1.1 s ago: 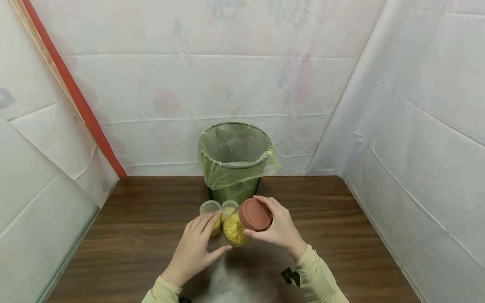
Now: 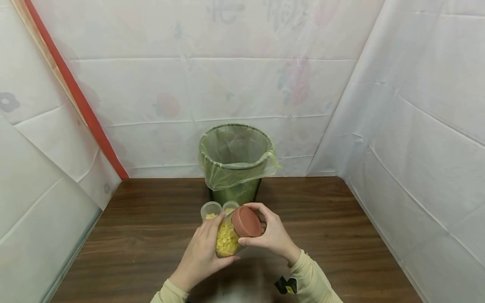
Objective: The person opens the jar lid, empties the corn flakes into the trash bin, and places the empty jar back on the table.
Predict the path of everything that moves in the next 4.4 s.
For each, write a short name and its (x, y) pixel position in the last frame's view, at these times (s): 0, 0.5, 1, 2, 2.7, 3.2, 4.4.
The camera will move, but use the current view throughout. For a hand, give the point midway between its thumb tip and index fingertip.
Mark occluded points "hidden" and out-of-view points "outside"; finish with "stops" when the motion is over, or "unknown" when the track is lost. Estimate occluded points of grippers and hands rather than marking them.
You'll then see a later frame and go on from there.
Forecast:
large clear jar of corn flakes: (231, 234) (230, 236) (229, 234) (227, 228) (229, 224) (229, 226) (230, 229)
reddish-brown jar lid: (247, 222) (246, 225) (244, 223) (241, 211) (244, 209) (243, 211) (245, 218)
left hand: (225, 237) (223, 237) (223, 236) (219, 228) (220, 223) (223, 226) (225, 231)
right hand: (235, 223) (233, 225) (232, 223) (228, 205) (232, 203) (230, 205) (229, 215)

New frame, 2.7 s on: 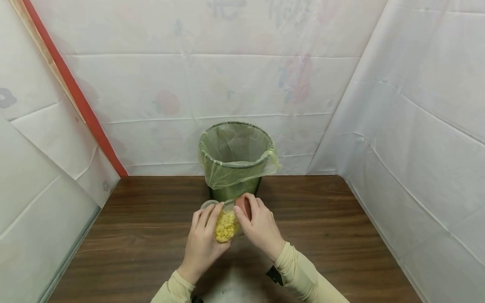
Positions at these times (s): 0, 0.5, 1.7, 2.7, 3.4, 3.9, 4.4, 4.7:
right hand: (232, 203) (231, 204) (229, 215) (244, 193) (237, 202) (237, 201) (235, 204) (234, 208)

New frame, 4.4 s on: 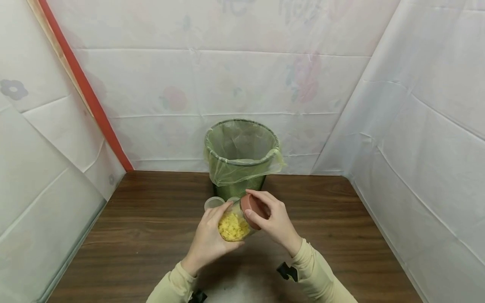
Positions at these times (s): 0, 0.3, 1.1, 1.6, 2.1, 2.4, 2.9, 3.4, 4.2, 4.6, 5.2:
reddish-brown jar lid: (254, 210) (254, 211) (257, 211) (254, 210) (254, 207) (255, 209) (258, 211) (260, 207) (259, 201) (261, 198) (270, 196)
right hand: (239, 202) (239, 205) (242, 204) (247, 193) (245, 198) (245, 201) (246, 204) (248, 201) (247, 194) (251, 189) (263, 187)

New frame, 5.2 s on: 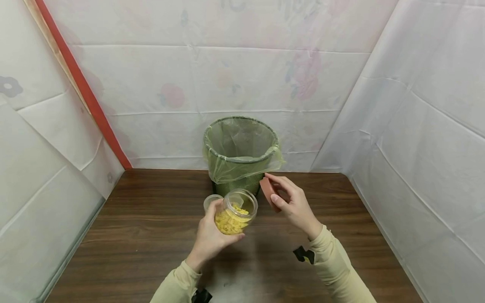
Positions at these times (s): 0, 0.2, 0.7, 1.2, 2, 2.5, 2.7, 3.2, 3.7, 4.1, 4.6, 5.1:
large clear jar of corn flakes: (236, 213) (231, 211) (223, 211) (214, 212) (200, 211) (193, 211) (192, 211) (189, 210) stops
reddish-brown jar lid: (270, 194) (273, 193) (280, 193) (284, 194) (289, 194) (291, 193) (292, 192) (294, 191) (296, 192) stops
left hand: (228, 220) (225, 218) (217, 217) (208, 217) (195, 218) (189, 216) (187, 216) stops
right hand: (262, 185) (266, 185) (273, 186) (276, 187) (280, 188) (282, 188) (283, 187) (286, 187) (288, 189) stops

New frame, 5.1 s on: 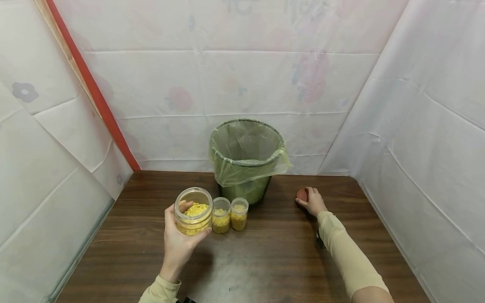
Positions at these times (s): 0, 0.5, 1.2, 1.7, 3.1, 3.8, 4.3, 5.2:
large clear jar of corn flakes: (193, 212) (194, 212) (193, 212) (192, 211) (198, 193) (205, 176) (208, 167) (210, 150)
left hand: (190, 218) (190, 218) (190, 218) (189, 216) (195, 198) (200, 181) (202, 172) (201, 156)
right hand: (296, 194) (295, 194) (301, 191) (304, 192) (288, 166) (273, 150) stops

